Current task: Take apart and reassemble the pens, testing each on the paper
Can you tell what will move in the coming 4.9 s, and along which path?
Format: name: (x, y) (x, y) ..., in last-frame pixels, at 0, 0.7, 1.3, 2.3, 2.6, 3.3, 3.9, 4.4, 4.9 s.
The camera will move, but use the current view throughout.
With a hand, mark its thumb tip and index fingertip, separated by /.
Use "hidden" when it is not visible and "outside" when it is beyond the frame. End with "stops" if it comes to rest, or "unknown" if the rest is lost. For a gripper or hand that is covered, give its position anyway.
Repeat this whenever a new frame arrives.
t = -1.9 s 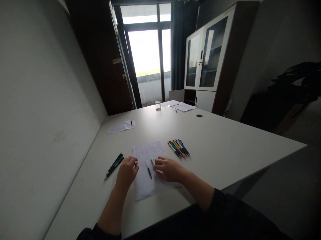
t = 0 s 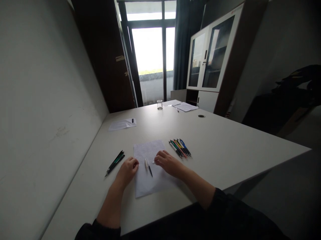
white pen barrel: (154, 162) (150, 163) (144, 157) (143, 158) (143, 159) stops
thin black pen refill: (150, 171) (150, 171) (150, 171) (156, 154) (158, 152) (155, 154) (151, 158) stops
left hand: (137, 165)/(139, 166) (149, 167)/(150, 164) (142, 161)/(143, 160) (140, 161)/(141, 161) (139, 162)/(141, 161) (139, 162)/(141, 161) (143, 162)/(144, 162) stops
right hand: (157, 163)/(155, 163) (153, 165)/(154, 162) (153, 168)/(151, 168) (158, 154)/(156, 153) (162, 149)/(160, 149) (160, 152)/(158, 151) (155, 158)/(154, 157) (155, 157)/(157, 162) (156, 158)/(156, 159)

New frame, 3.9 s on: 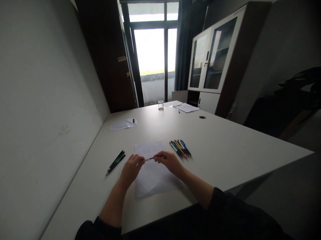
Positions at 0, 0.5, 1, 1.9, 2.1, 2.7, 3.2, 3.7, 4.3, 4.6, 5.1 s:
white pen barrel: (145, 160) (145, 160) (145, 161) (143, 159) (140, 155) (132, 153) (133, 154) (133, 154) (133, 155) (135, 155) (140, 157)
white pen tip section: (145, 166) (145, 166) (145, 166) (145, 166) (145, 166) (139, 164) (150, 158) (161, 151) (164, 155) (161, 154) (156, 151)
thin black pen refill: (151, 158) (153, 159) (153, 158) (153, 156) (148, 150) (139, 147) (140, 149) (140, 149) (139, 150) (141, 151) (147, 154)
left hand: (143, 162)/(144, 162) (144, 162)/(145, 162) (144, 162)/(145, 161) (142, 160)/(144, 159) (138, 157)/(141, 155) (131, 157)/(136, 149) (132, 157)/(137, 151) (131, 159)/(137, 152) (132, 159)/(137, 154) (133, 160)/(138, 154) (137, 161)/(144, 157)
right hand: (156, 158)/(155, 157) (156, 158)/(158, 163) (156, 158)/(156, 159) (156, 158)/(155, 153) (157, 157)/(157, 155) (143, 167)/(138, 162) (144, 164)/(144, 162) (165, 154)/(161, 152) (168, 157)/(162, 157) (165, 153)/(161, 154) (159, 152)/(157, 150)

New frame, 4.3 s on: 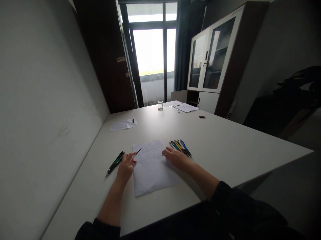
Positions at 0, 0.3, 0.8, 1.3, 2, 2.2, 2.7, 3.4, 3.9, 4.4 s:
white pen barrel: (132, 156) (135, 155) (140, 157) (142, 158) (146, 159) stops
white pen tip section: (164, 155) (161, 154) (157, 151) (156, 154) (155, 157) stops
thin black pen refill: (139, 150) (141, 151) (147, 155) (149, 156) (150, 158) hidden hidden hidden hidden hidden
left hand: (132, 159)/(137, 154) (133, 160)/(138, 155) (137, 162)/(144, 157) (138, 163)/(145, 158) (141, 163)/(148, 159) stops
right hand: (168, 157)/(162, 158) (165, 154)/(161, 154) (159, 152)/(156, 151) (157, 154)/(154, 153) (154, 158)/(153, 157) (154, 159)/(154, 158) (156, 159)/(154, 155) stops

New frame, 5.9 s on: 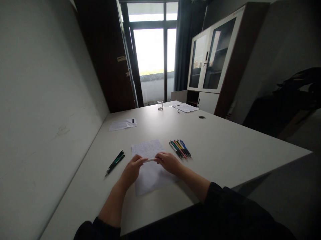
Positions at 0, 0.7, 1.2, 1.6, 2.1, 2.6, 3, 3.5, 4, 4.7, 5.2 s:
white pen barrel: (147, 161) (148, 160) (148, 161) (144, 162) (156, 136) (162, 138) (163, 139) (165, 138) (160, 149) (154, 151) (155, 151)
white pen tip section: (153, 160) (153, 159) (153, 160) (150, 162) (156, 150) (158, 149) (158, 150) (158, 146) (149, 156) (148, 160) (148, 160)
left hand: (142, 163)/(148, 160) (143, 162)/(148, 159) (144, 162)/(147, 160) (147, 164)/(144, 157) (129, 152)/(127, 149) (133, 157)/(134, 154) (134, 159)/(136, 155) (141, 167)/(140, 157) (145, 171)/(144, 160) stops
right hand: (155, 159)/(157, 162) (154, 160)/(155, 158) (155, 159)/(157, 162) (152, 164)/(152, 163) (156, 144)/(157, 129) (160, 142)/(165, 132) (160, 143)/(164, 133) (158, 143)/(162, 140) (150, 154)/(148, 156) (146, 158)/(149, 160) (147, 158)/(150, 160)

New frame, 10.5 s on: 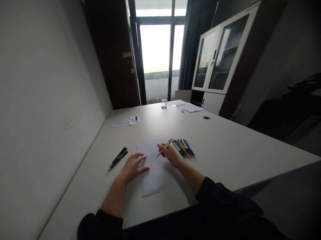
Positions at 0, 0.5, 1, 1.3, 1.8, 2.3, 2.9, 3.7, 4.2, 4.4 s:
white pen barrel: (168, 143) (187, 137) (199, 136) (196, 137) (193, 139) (191, 144) stops
white pen tip section: (159, 154) (184, 150) (198, 148) (199, 149) hidden hidden hidden hidden hidden hidden
green and black pen: (119, 159) (119, 159) (119, 159) (119, 159) (119, 159) (121, 157) (122, 154) (130, 149) (136, 151) (136, 151)
left hand: (148, 169)/(147, 157) (148, 169)/(147, 157) (148, 169)/(147, 157) (148, 169)/(147, 157) (148, 169)/(147, 157) (131, 153)/(132, 151) (121, 157)/(120, 156) (133, 149)/(132, 150) (136, 150)/(125, 140) (137, 150)/(127, 141)
right hand: (158, 145)/(160, 152) (182, 138)/(186, 131) (194, 137)/(197, 129) (193, 139)/(194, 131) (190, 140)/(189, 134) (188, 143)/(187, 137) (191, 140)/(189, 137) (185, 138)/(182, 137) (152, 156)/(151, 158) (148, 161)/(147, 159)

